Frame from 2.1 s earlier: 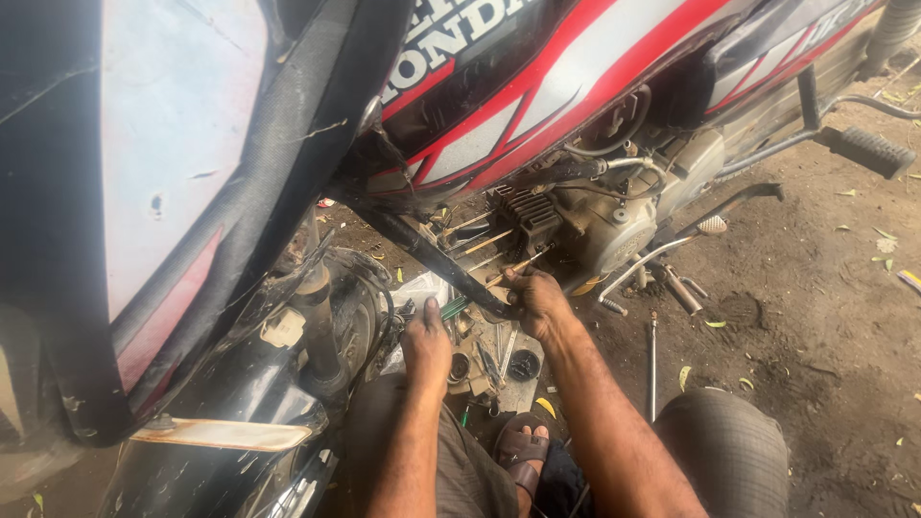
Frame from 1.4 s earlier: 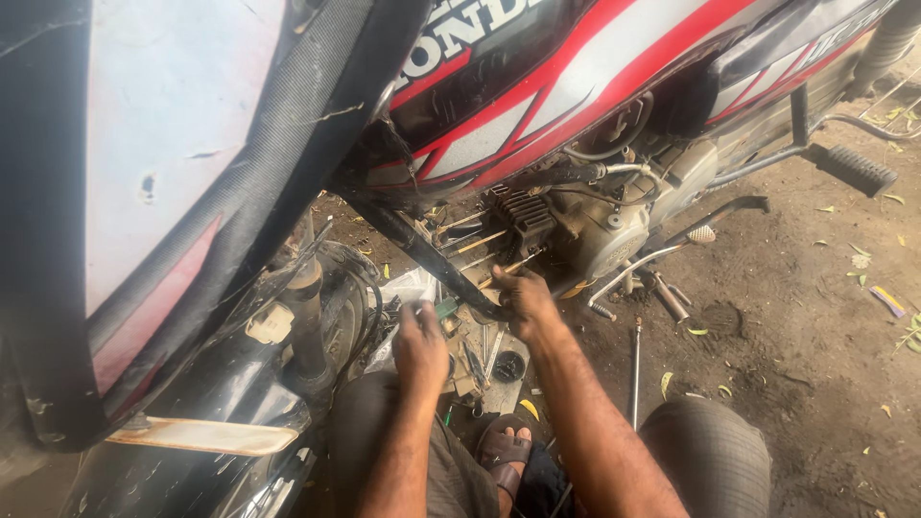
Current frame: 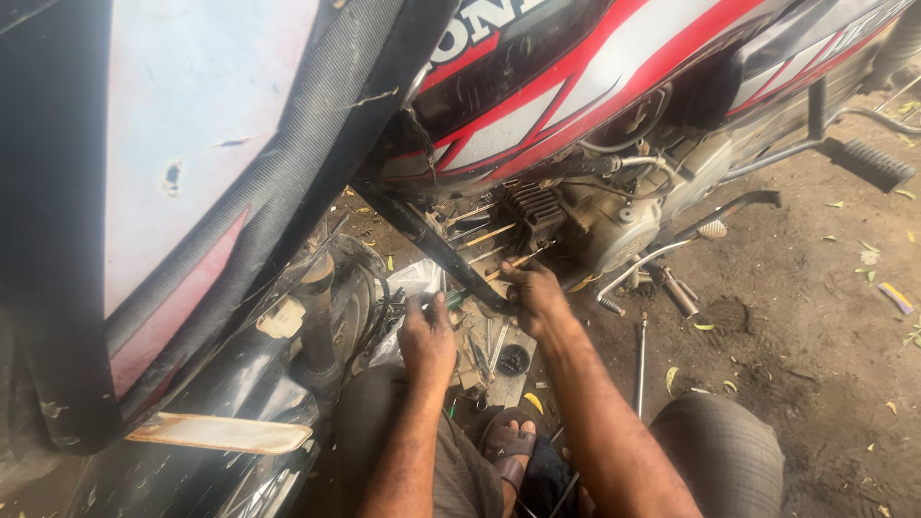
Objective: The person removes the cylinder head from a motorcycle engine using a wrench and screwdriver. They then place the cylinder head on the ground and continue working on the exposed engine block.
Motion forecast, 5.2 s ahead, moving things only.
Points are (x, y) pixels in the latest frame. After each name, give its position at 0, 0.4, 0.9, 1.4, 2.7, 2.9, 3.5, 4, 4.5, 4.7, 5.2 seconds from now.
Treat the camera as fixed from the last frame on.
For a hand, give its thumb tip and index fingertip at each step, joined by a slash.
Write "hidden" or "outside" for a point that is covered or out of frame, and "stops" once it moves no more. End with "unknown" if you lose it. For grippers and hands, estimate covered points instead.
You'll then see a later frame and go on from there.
green-handled screwdriver with yellow shaft: (492, 276) (488, 279) (488, 277) (439, 295) hidden hidden (621, 269) (607, 244) (599, 239) (603, 247) (606, 248)
left hand: (443, 301)/(435, 304) (452, 300)/(443, 292) (445, 296)/(444, 296) (399, 305)/(396, 299) (526, 393)/(513, 373) (546, 380)/(529, 368) (439, 240)/(453, 246) (442, 225)/(448, 223) (432, 223)/(446, 221) (434, 220)/(449, 219) (433, 218)/(454, 219)
right hand: (501, 259)/(502, 259) (503, 256)/(506, 264) (519, 261)/(512, 269) (555, 237)/(547, 239) (501, 360)/(485, 365) (520, 403)/(519, 393) (633, 295)/(626, 280) (639, 273)/(621, 254) (626, 265)/(606, 239) (623, 284)/(605, 254) (626, 284)/(610, 255)

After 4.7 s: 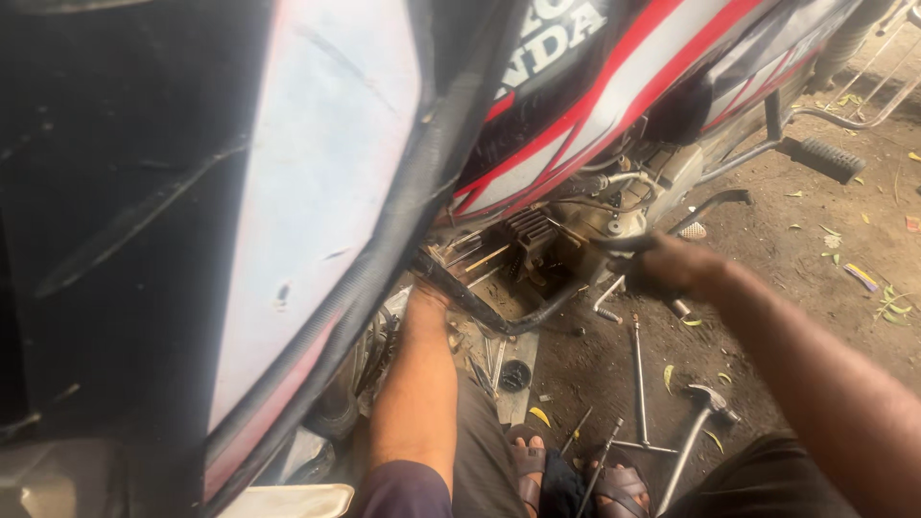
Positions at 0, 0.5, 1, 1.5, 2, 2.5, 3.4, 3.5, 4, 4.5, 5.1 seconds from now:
green-handled screwdriver with yellow shaft: (587, 242) (590, 242) (582, 256) (552, 246) (551, 238) (527, 239) (527, 237) (539, 242) (533, 260) (529, 251) (516, 255)
right hand: (610, 275)/(589, 248) (613, 275)/(594, 249) (594, 287)/(582, 246) (559, 279)/(559, 248) (558, 271)/(555, 248) (505, 270)/(532, 242) (536, 260)/(527, 239) (537, 257)/(530, 243) (506, 268)/(520, 260) (496, 274)/(523, 245) (480, 279)/(511, 258)

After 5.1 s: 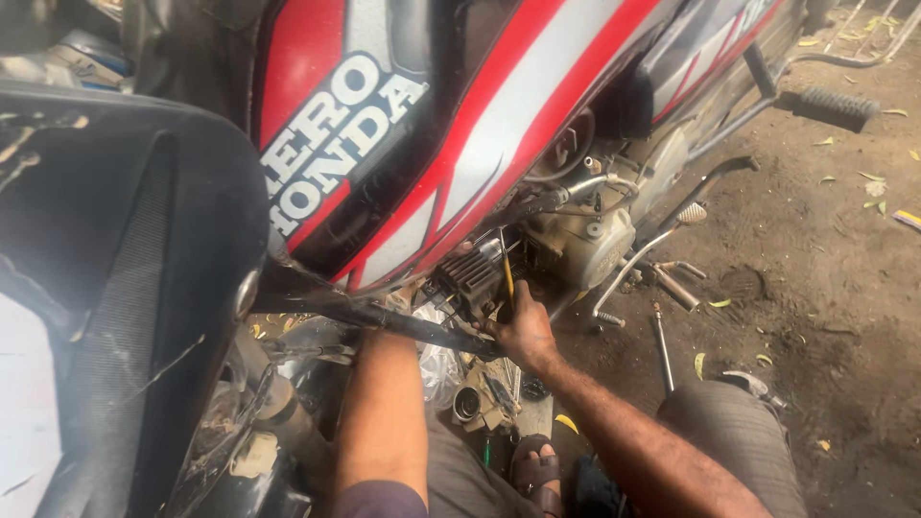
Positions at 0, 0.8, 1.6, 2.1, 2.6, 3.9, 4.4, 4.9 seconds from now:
green-handled screwdriver with yellow shaft: (511, 288) (514, 280) (525, 296) (514, 292) (511, 287) (510, 279) (519, 290) (562, 295)
right hand: (477, 320)/(506, 291) (473, 318)/(504, 284) (502, 290)/(515, 290) (495, 296)/(508, 291) (493, 293)/(504, 283) (487, 294)/(496, 275) (495, 295)/(500, 287) (542, 296)/(540, 286)

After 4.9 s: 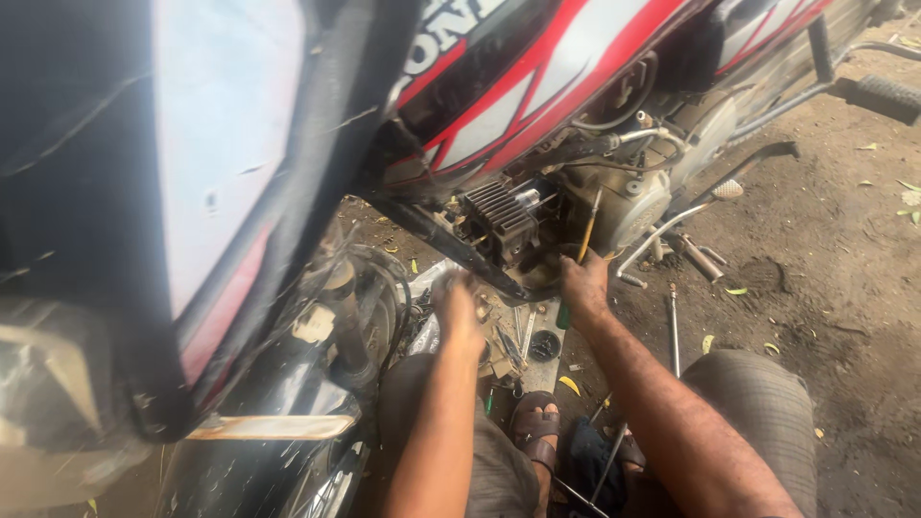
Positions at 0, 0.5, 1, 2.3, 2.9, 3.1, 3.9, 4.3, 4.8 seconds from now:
green-handled screwdriver with yellow shaft: (581, 252) (578, 253) (563, 247) (607, 311) (630, 372) (637, 391) stops
left hand: (465, 276)/(464, 270) (501, 312)/(494, 303) (491, 296)/(485, 289) (510, 319)/(514, 322) (453, 297)/(449, 303) (455, 297)/(450, 301) (490, 326)/(482, 313) (511, 332)/(498, 318) (526, 328)/(528, 325)
right hand: (560, 257)/(559, 249) (557, 258)/(563, 259) (542, 258)/(541, 266) (597, 308)/(601, 310) (550, 272)/(544, 254) (529, 270)/(533, 254) (534, 254)/(546, 256) (544, 264)/(541, 258) (606, 292)/(597, 291)

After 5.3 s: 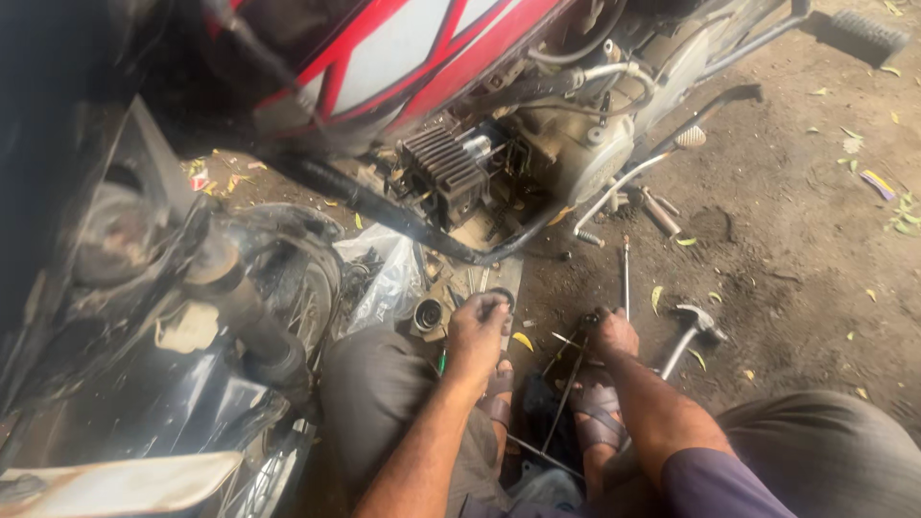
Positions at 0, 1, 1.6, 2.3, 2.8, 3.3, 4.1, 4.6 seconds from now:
small black round roller: hidden (530, 296) (517, 295) (505, 305) (512, 306) hidden hidden hidden
left hand: (507, 309)/(509, 303) (525, 319)/(515, 308) (528, 318)/(515, 319) (522, 321)/(510, 295) (508, 321)/(500, 309) (504, 338)/(488, 320) (395, 186)/(395, 187) (389, 154)/(381, 142)
right hand: (590, 329)/(597, 310) (551, 300)/(534, 284) (528, 304)/(526, 276) (516, 299)/(513, 284) (521, 288)/(517, 299) (506, 307)/(502, 313) (564, 253)/(570, 252) (507, 203)/(507, 214)

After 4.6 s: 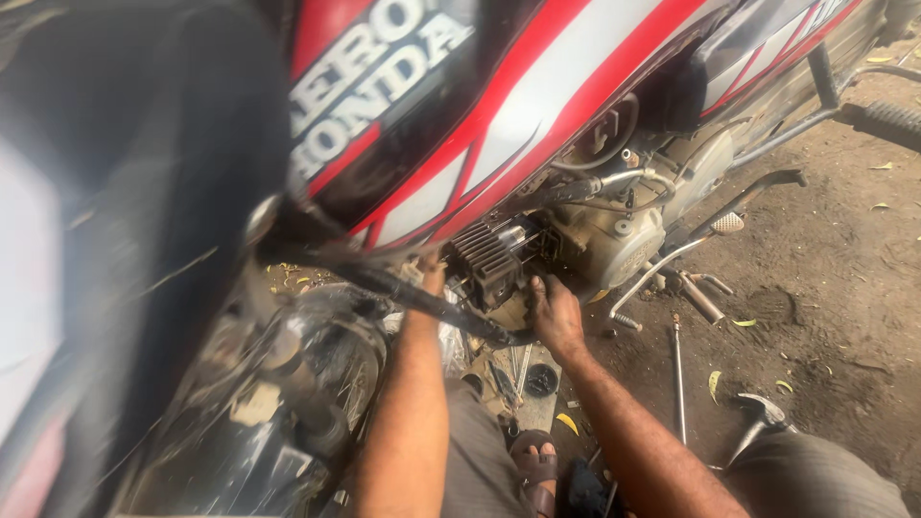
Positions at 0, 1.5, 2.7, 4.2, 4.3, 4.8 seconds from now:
green-handled screwdriver with yellow shaft: hidden hidden (628, 410) (550, 304) (543, 307) (542, 307)
left hand: (429, 242)/(422, 231) (435, 232)/(436, 238) (435, 237)/(437, 232) (434, 244)/(437, 238) stops
right hand: (532, 280)/(534, 288) (556, 339)/(561, 316) (633, 424)/(624, 411) (546, 314)/(541, 287) (541, 314)/(539, 286) (538, 316)/(537, 284)

